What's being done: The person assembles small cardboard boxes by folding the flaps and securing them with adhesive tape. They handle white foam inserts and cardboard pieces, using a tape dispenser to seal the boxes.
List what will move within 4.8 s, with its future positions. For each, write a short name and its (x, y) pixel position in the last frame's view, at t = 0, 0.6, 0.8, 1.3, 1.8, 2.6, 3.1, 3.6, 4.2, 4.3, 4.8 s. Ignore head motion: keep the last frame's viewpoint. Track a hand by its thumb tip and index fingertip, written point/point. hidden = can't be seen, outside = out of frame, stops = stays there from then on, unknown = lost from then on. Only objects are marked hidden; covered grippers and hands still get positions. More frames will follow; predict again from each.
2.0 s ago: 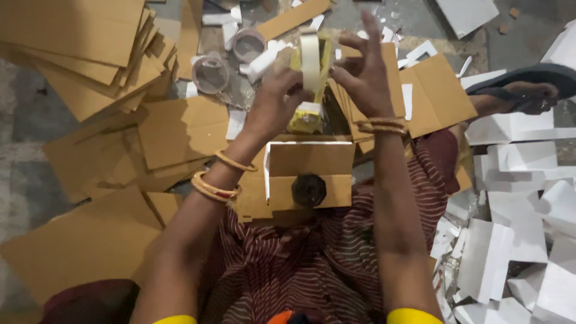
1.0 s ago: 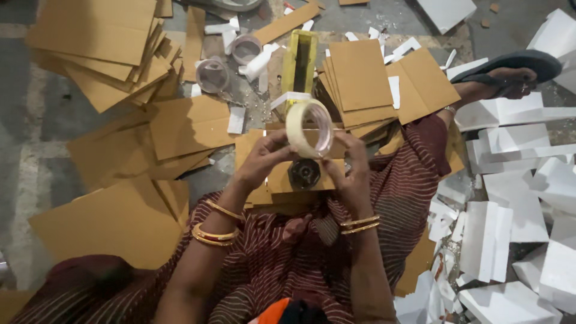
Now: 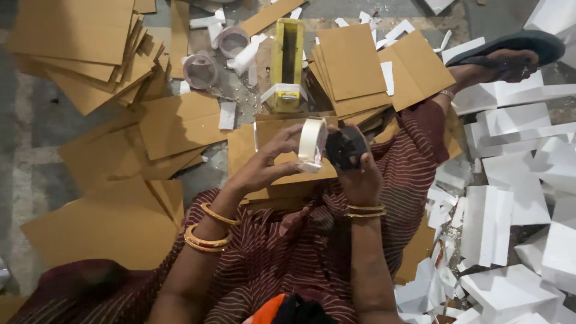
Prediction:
roll of clear adhesive tape: (312, 144) (299, 137) (300, 142) (301, 147) (303, 152) (299, 146) (294, 146) (290, 153) (288, 155) (287, 155) (284, 150)
black plastic tape spool hub: (345, 148) (330, 148) (324, 151) (320, 149) (315, 151) (308, 146) (301, 146) (290, 155) (289, 157) (288, 157) (285, 152)
left hand: (300, 169)/(309, 151) (290, 162)/(299, 141) (291, 166)/(299, 147) (293, 167)/(301, 154) (297, 169)/(302, 149) (285, 144)/(296, 130) (296, 151)/(295, 132) (276, 140)/(284, 134) (282, 143)/(282, 139) (282, 143)/(282, 139) (275, 135)/(278, 134)
right hand: (367, 155)/(349, 127) (318, 166)/(341, 121) (308, 168)/(343, 119) (304, 173)/(327, 125) (301, 175)/(318, 124) (295, 159)/(312, 126) (300, 155)/(310, 127) (307, 150)/(306, 137) (304, 150)/(302, 141) (304, 151)/(302, 142) (294, 160)/(300, 136)

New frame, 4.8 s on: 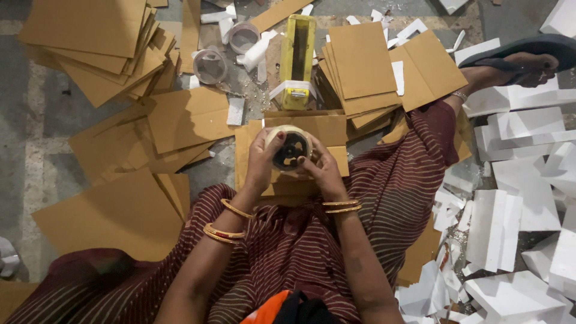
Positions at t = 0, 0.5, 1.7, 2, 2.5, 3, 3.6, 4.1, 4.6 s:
roll of clear adhesive tape: (289, 148) (287, 149) (302, 151) (320, 143) (308, 107) (303, 46) (306, 51) (304, 55) (307, 64)
black plastic tape spool hub: (290, 150) (288, 151) (303, 154) (326, 147) (316, 110) (311, 49) hidden hidden (300, 63)
left hand: (280, 133)/(283, 132) (279, 136)/(279, 131) (286, 139)/(299, 132) (311, 158)/(307, 128) (302, 132)/(305, 121) (306, 76)/(303, 51) (313, 73)/(311, 58) (308, 101)/(312, 77) (304, 121)/(316, 102)
right hand: (299, 159)/(305, 135) (295, 158)/(302, 137) (318, 148)/(316, 134) (334, 135)/(329, 123) (318, 102)/(318, 93) (313, 50)/(316, 38) (317, 49)/(318, 29) (325, 72)/(316, 86) (314, 87)/(313, 92)

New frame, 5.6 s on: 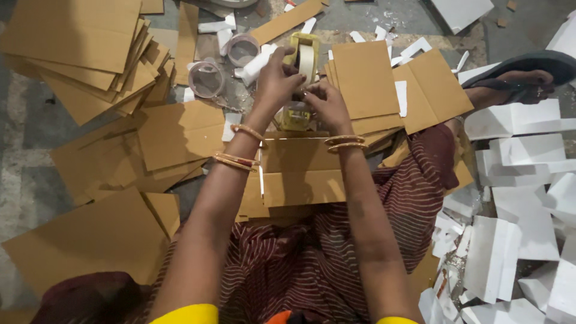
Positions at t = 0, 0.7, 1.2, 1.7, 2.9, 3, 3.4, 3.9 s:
small strip of clear tape: hidden hidden hidden hidden (302, 115) (302, 116) (303, 127) (308, 149)
left hand: (303, 75)/(294, 47) (304, 74)/(302, 44) (305, 73)/(306, 47) (303, 66)/(297, 34) (308, 98)/(288, 56) (305, 106)/(284, 64) (301, 108)/(285, 79) (303, 148)/(304, 143)
right hand: (307, 94)/(306, 91) (304, 95)/(304, 97) (304, 96)/(305, 96) (304, 91)/(304, 90) (298, 128)/(300, 125) (299, 127)/(300, 124) (297, 130)/(298, 128) (302, 154)/(314, 144)

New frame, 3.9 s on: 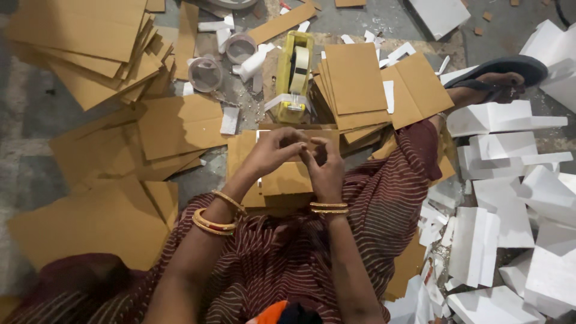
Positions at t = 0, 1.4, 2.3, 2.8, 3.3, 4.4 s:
small strip of clear tape: (306, 146) (279, 162) (300, 157) (301, 161) (307, 158) hidden
left hand: (302, 144)/(303, 140) (277, 157)/(273, 154) (291, 162)/(302, 138) (299, 162)/(301, 140) (295, 163)/(310, 143) (324, 153)/(341, 144)
right hand: (301, 149)/(312, 141) (284, 167)/(284, 165) (300, 161)/(303, 150) (310, 157)/(302, 164) (309, 158)/(309, 153) (331, 144)/(347, 108)

